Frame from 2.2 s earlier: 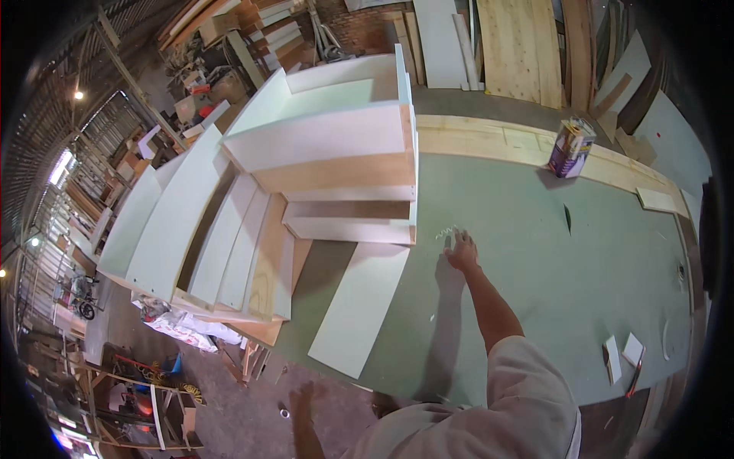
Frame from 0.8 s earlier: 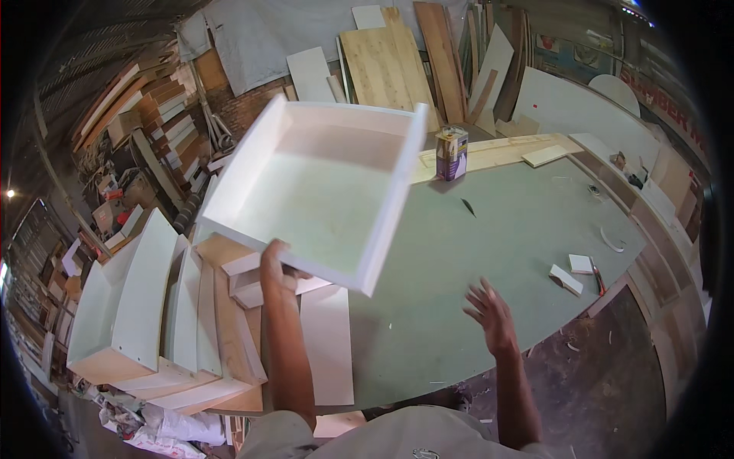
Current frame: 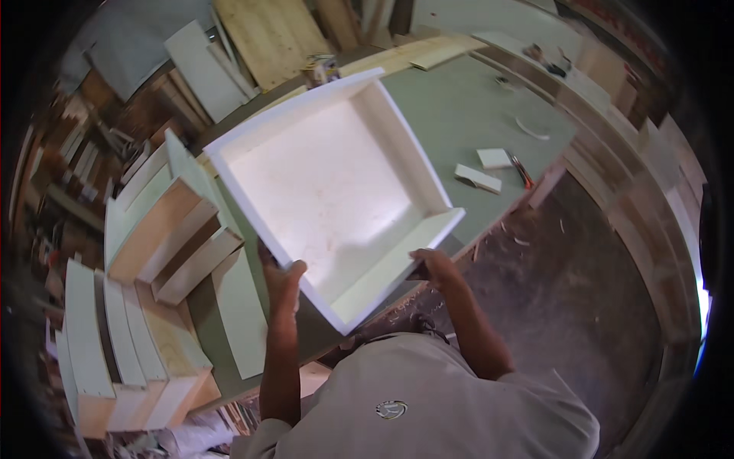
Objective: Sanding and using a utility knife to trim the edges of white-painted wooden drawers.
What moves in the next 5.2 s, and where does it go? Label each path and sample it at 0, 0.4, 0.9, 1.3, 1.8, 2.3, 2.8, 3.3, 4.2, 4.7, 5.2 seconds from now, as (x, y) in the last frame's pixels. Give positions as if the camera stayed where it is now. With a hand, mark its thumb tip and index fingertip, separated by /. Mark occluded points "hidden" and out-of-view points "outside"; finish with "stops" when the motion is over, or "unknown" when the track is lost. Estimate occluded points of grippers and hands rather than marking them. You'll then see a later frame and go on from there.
white wooden drawer: (330, 197) (337, 183) (357, 166) (368, 174) (361, 195) (413, 173) (413, 173) (421, 184) (423, 180) (421, 186) (421, 187)
orange and black utility knife: (522, 172) (522, 172) (522, 172) (522, 172) (517, 169) (531, 159) (545, 119) (550, 123) (562, 119) (533, 166) (528, 158)
left hand: (301, 263)/(268, 231) (297, 264)/(271, 224) (307, 256)/(296, 236) (326, 271)/(311, 254) (321, 288)/(308, 279) (210, 207)/(206, 201) (488, 81)/(457, 64) (510, 104)/(471, 88) (504, 100)/(475, 83) (511, 112)/(479, 85) (514, 114)/(481, 89)
right hand: (411, 249)/(410, 254) (400, 255)/(403, 262) (399, 244)/(404, 257) (465, 235)/(467, 232) (512, 178)/(520, 164) (529, 156)/(526, 148) (544, 125)/(530, 103) (549, 134)/(536, 114) (548, 120)/(545, 113) (536, 133)/(519, 139) (530, 125)/(512, 133)

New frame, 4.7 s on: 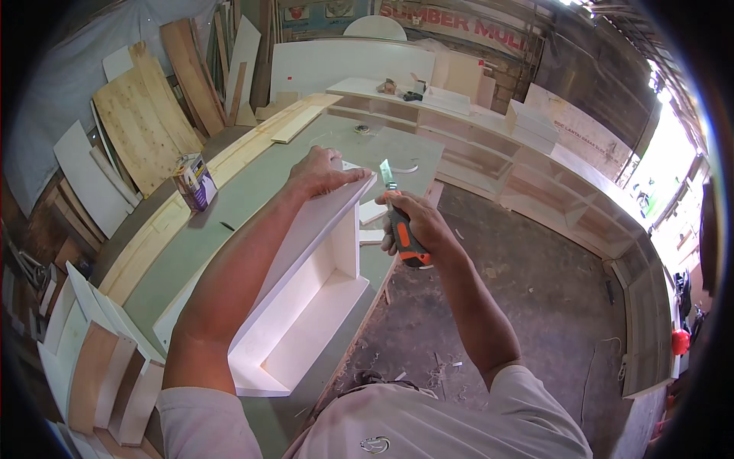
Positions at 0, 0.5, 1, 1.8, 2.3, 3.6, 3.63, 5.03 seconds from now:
white wooden drawer: (304, 278) (304, 279) (303, 279) (302, 280) (301, 276) (261, 305) stops
orange and black utility knife: (400, 224) (390, 220) (392, 219) (390, 213) (357, 252) (278, 364) (272, 371) outside
left hand: (368, 175)/(333, 156) (370, 176)/(336, 159) (374, 177)/(338, 164) (353, 155)/(335, 146) (344, 131)/(332, 140) (221, 272)/(215, 270) (224, 271)/(218, 267) (232, 260)/(225, 252)
right hand: (395, 191)/(381, 201) (387, 186)/(372, 198) (388, 184)/(373, 197) (382, 178)/(373, 194) (352, 216)/(340, 231) (282, 293)/(276, 305) (277, 299)/(271, 311) (205, 403)/(209, 407)

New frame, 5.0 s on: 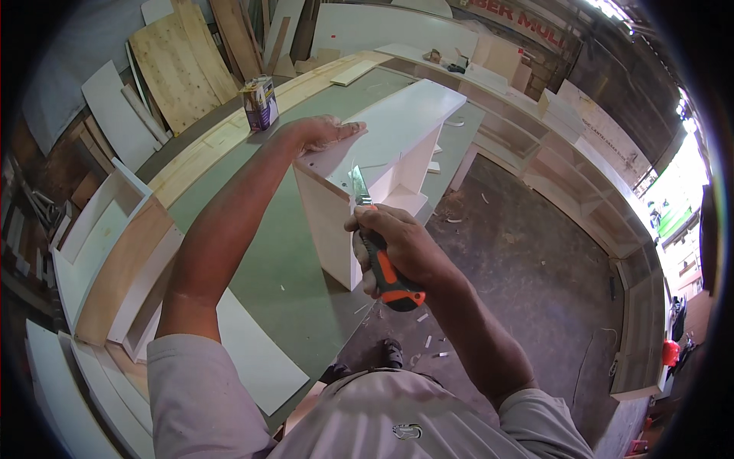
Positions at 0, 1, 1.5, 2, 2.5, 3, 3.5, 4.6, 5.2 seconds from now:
white wooden drawer: (373, 170) (367, 183) (357, 201) (353, 205) (352, 203) (356, 198) (351, 201) (354, 197) (358, 179)
orange and black utility knife: (377, 252) (468, 283) (408, 198) (392, 191) (391, 189) (369, 194) (370, 198) (374, 213) (365, 227)
left hand: (366, 123)/(336, 131) (308, 133)/(301, 134) (326, 145)/(319, 157) (327, 145)/(321, 155) (327, 146)/(321, 155) (325, 145)/(321, 155) (323, 148)/(321, 156) (324, 148)/(319, 157) (301, 130)/(290, 129)
right hand: (363, 203)/(348, 225) (453, 302)/(463, 287) (406, 217)/(417, 198) (402, 207)/(403, 188) (400, 204)/(406, 187) (386, 210)/(394, 198) (381, 215)/(389, 203) (384, 234)/(390, 214) (361, 229)/(359, 217)

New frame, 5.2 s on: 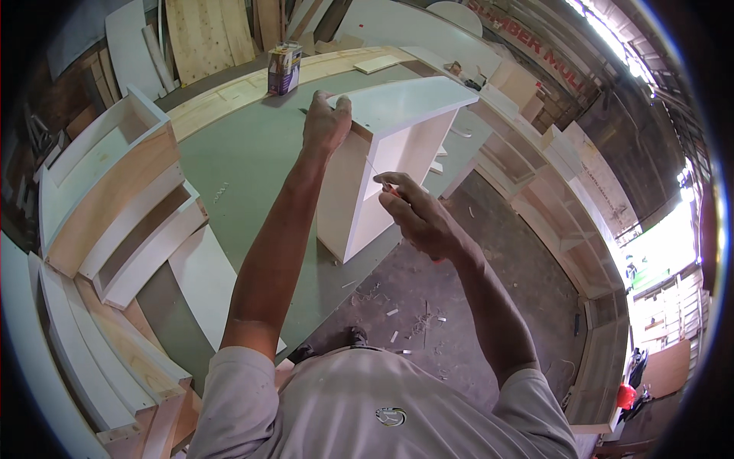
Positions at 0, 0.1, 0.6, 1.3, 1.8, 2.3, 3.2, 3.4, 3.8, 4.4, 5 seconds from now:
white wooden drawer: (383, 155) (381, 149) (381, 150) (377, 155) (369, 155) (366, 155) (374, 157) (361, 151) (364, 142) (371, 145) (343, 96)
orange and black utility knife: (393, 193) (388, 175) (371, 170) (354, 233) (352, 239) (350, 243) (361, 268) (382, 283) (417, 270) (375, 239) (444, 56)
left hand: (345, 95)/(330, 93) (346, 94)/(332, 93) (338, 91)/(325, 90) (334, 83)/(325, 86) (313, 82)/(300, 84) (313, 85)/(297, 83) (310, 77)/(310, 87) (301, 80)/(297, 85) (300, 81)/(296, 84) (410, 120)/(384, 79) (297, 174)/(284, 171)
right hand: (393, 193)/(387, 184) (386, 180)/(382, 181) (365, 171)/(376, 176) (347, 238)/(358, 236) (346, 242)/(355, 241) (344, 245)/(353, 245) (353, 271)/(360, 269) (370, 285)/(377, 284) (411, 246)/(410, 253) (374, 218)/(377, 223) (436, 60)/(443, 58)

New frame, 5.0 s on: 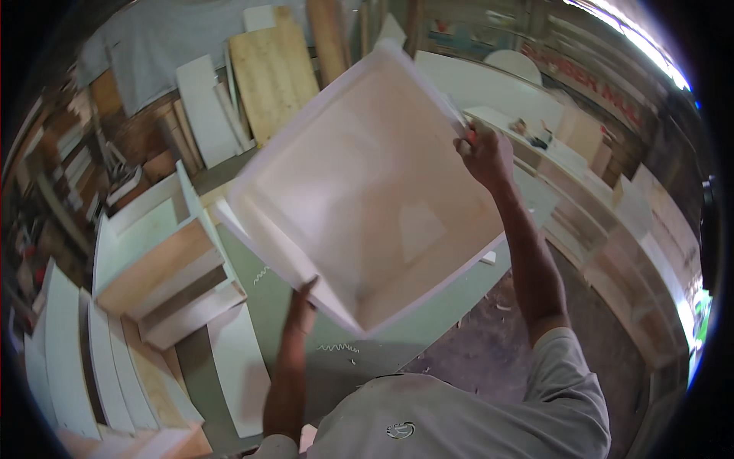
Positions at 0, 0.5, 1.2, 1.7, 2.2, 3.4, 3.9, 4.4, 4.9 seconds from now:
white wooden drawer: (361, 195) (379, 239) (436, 242) (436, 242) (441, 243) (437, 246) (431, 251) (425, 255) (424, 252)
orange and black utility knife: (468, 134) (399, 184) (503, 198) (532, 195) (536, 203) (537, 249) (530, 248) (508, 255) (542, 245)
left hand: (316, 277)/(311, 268) (389, 308)/(406, 322) (418, 235)/(395, 229) (492, 175)/(447, 159) (516, 194)/(468, 168) (513, 209)/(478, 172) (514, 208)/(478, 177) (495, 175)/(477, 163) (470, 192)/(440, 197)
right hand: (459, 141)/(467, 137) (401, 181)/(404, 173) (498, 212)/(499, 201) (532, 204)/(526, 191) (535, 218)/(525, 196) (542, 214)/(524, 222) (534, 211)/(518, 218) (507, 212)/(494, 227) (539, 210)/(529, 222)

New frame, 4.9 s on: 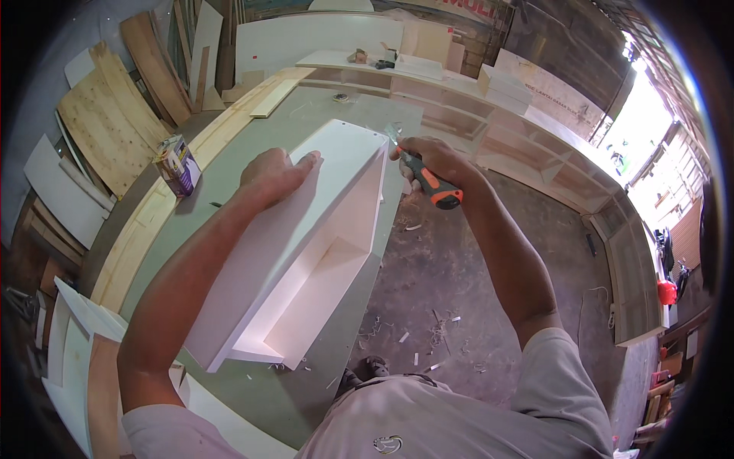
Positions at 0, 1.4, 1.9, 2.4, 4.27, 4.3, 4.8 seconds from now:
white wooden drawer: (300, 243) (302, 243) (294, 248) (291, 245) (294, 268) (294, 267) (299, 264)
orange and black utility knife: (423, 174) (377, 228) (381, 241) (371, 173) (369, 297) (370, 296) (380, 309)
left hand: (318, 155)/(289, 175) (318, 154)/(282, 173) (266, 196)/(234, 215) (212, 224)/(208, 236) (257, 224)/(247, 210) (258, 224)/(249, 210) (264, 224)/(256, 212)
right hand: (405, 140)/(398, 156) (358, 182)/(352, 204) (356, 191)/(346, 218) (350, 139)/(343, 155) (331, 250)/(332, 272) (331, 250)/(333, 273) (343, 258)/(341, 282)

